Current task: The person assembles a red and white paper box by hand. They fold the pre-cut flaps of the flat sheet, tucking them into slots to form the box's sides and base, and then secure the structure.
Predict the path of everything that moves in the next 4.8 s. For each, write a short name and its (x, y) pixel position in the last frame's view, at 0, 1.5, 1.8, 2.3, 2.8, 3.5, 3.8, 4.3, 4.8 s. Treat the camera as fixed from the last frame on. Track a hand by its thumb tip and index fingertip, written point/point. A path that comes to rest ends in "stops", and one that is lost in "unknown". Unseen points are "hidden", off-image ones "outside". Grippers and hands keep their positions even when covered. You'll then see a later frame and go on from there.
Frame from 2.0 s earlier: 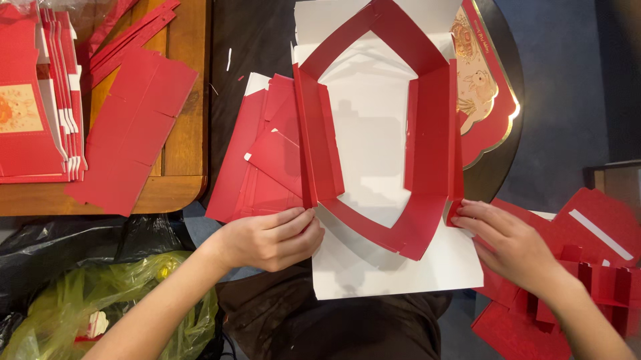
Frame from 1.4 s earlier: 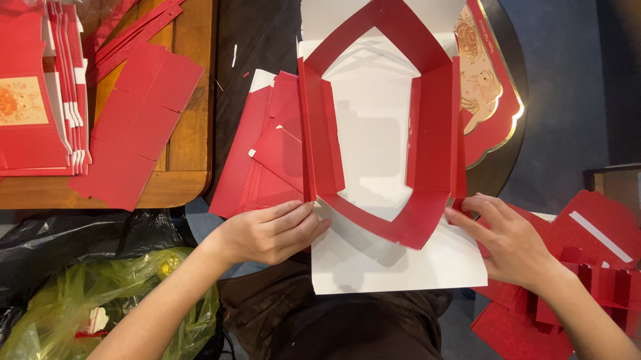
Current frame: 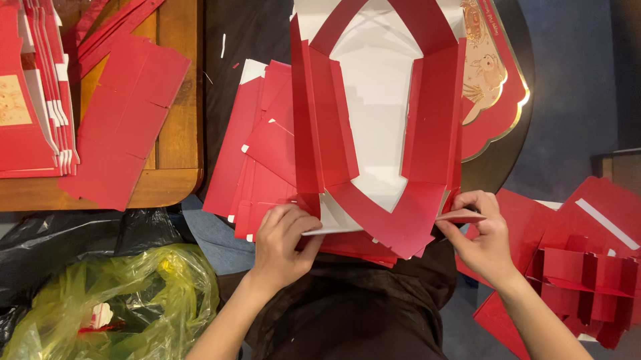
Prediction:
left hand: (321, 233)/(315, 225) (329, 251)/(339, 230) (314, 252)/(335, 232) (278, 194)/(317, 172) (292, 187)/(308, 175) (296, 219)/(301, 186) (300, 208)/(312, 196) (295, 248)/(299, 212) (307, 222)/(297, 209)
right hand: (440, 227)/(440, 218) (432, 243)/(426, 226) (441, 249)/(436, 226) (500, 176)/(451, 157) (477, 197)/(447, 172) (473, 189)/(481, 197) (459, 217)/(475, 199) (458, 200)/(475, 197) (462, 191)/(478, 195)

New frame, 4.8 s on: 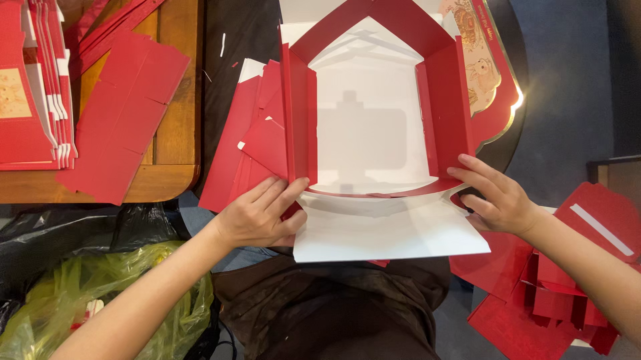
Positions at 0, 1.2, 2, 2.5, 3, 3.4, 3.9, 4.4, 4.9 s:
red and white paper box: (371, 125) (375, 103) (373, 102) (373, 104) (372, 104) (375, 109) (376, 105) (376, 104) (377, 112)
left hand: (304, 222)/(294, 209) (309, 183)/(324, 166) (343, 192)/(371, 164) (361, 193)/(375, 157) (370, 194)/(362, 154) (378, 207)/(363, 138) (381, 177)/(383, 171) (383, 152)/(385, 121) (353, 190)/(362, 167)
right hand: (457, 194)/(473, 198) (450, 173)/(449, 158) (398, 194)/(398, 164) (395, 194)/(405, 155) (382, 193)/(394, 158) (387, 197)/(397, 147) (383, 196)/(398, 148) (383, 195)/(393, 149) (380, 197)/(392, 165)

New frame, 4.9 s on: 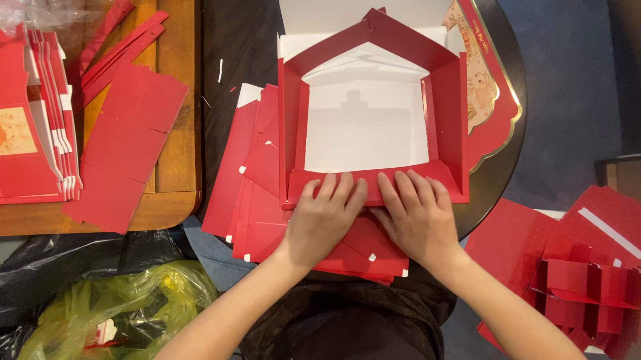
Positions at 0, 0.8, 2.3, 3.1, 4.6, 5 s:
red and white paper box: (370, 125) (372, 134) (366, 160) (363, 167) (360, 163) (358, 164)
left hand: (349, 202)/(357, 180) (350, 207)/(352, 194) (302, 227)/(287, 194) (334, 282)/(331, 261) (325, 265)/(337, 232) (326, 272)/(337, 241)
right hand: (377, 208)/(386, 177) (382, 213)/(404, 190) (361, 289)/(355, 237) (412, 234)/(412, 222) (355, 270)/(363, 233) (350, 276)/(359, 238)

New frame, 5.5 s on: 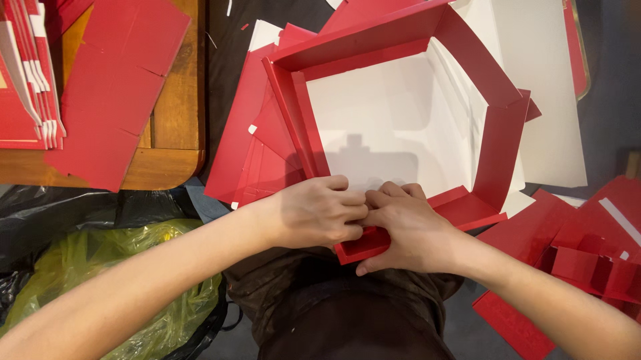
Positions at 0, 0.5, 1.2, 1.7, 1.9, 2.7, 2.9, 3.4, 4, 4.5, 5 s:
red and white paper box: (385, 130) (387, 127) (396, 125) (405, 124) (404, 124) (408, 110) (406, 107) (400, 101) (410, 108) (404, 120) (411, 128)
left hand: (343, 232)/(342, 230) (341, 225)/(335, 221) (292, 158)/(302, 148) (319, 175)/(320, 171) (323, 177)/(332, 163) (327, 176)/(338, 167) (324, 183)/(332, 178) (304, 114)/(279, 58) (347, 151)/(327, 124) (339, 196)/(337, 191) (301, 137)/(327, 100)
right hand: (362, 276)/(357, 235) (366, 264)/(365, 235) (436, 238)/(394, 226) (388, 64)/(399, 33) (370, 63)/(371, 33) (338, 66)/(359, 52) (305, 91)/(346, 85) (309, 82)/(331, 83) (367, 223)/(362, 200) (374, 232)/(370, 210) (379, 246)/(374, 216)

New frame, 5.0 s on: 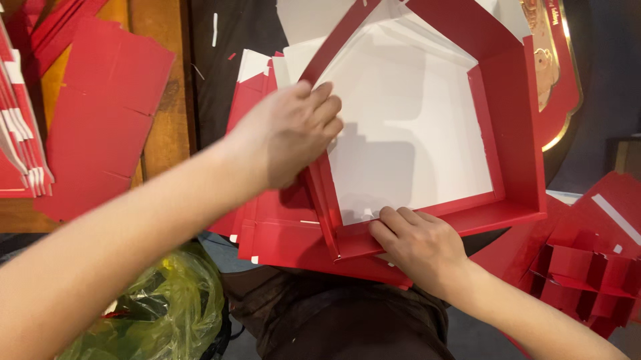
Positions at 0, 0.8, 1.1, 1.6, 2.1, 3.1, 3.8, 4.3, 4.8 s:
red and white paper box: (413, 138) (397, 138) (398, 139) (399, 128) (398, 134) (394, 133) (402, 131) (394, 142) (371, 181)
left hand: (299, 154)/(323, 114) (278, 174)/(298, 138) (284, 198)/(306, 165) (339, 258)/(341, 228) (338, 243)/(341, 233) (345, 243)/(345, 246) (338, 246)/(329, 246) (361, 282)/(354, 211) (286, 178)/(281, 109)
right hand: (385, 258)/(379, 229) (396, 246)/(391, 237) (393, 243)/(380, 229) (400, 261)/(364, 231) (399, 255)/(368, 238) (401, 251)/(371, 240) (406, 256)/(373, 235) (469, 220)/(485, 172) (450, 231)/(488, 157)

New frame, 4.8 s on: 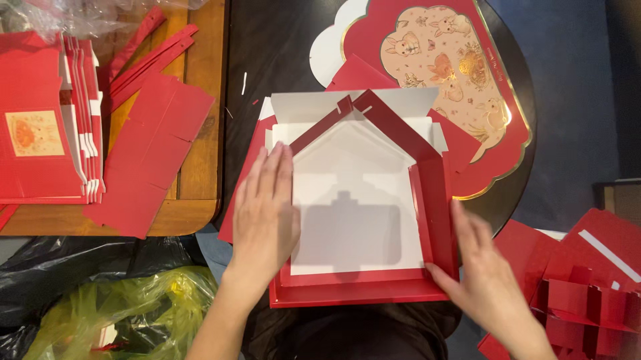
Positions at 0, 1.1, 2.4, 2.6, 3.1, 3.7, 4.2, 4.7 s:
red and white paper box: (359, 212) (350, 218) (359, 239) (359, 247) (357, 239) (359, 226) (363, 236) (369, 245)
left hand: (286, 206)/(285, 149) (281, 173)/(265, 134) (276, 211)/(270, 177) (275, 218)/(273, 199) (282, 221)/(256, 165) (293, 220)/(294, 175) (299, 222)/(299, 192) (283, 232)/(309, 208)
right hand: (433, 263)/(459, 195) (403, 177)/(377, 149) (455, 211)/(458, 173) (457, 222)/(460, 194) (444, 224)/(445, 190) (443, 219)/(429, 206) (444, 209)/(468, 163) (452, 224)/(445, 209)

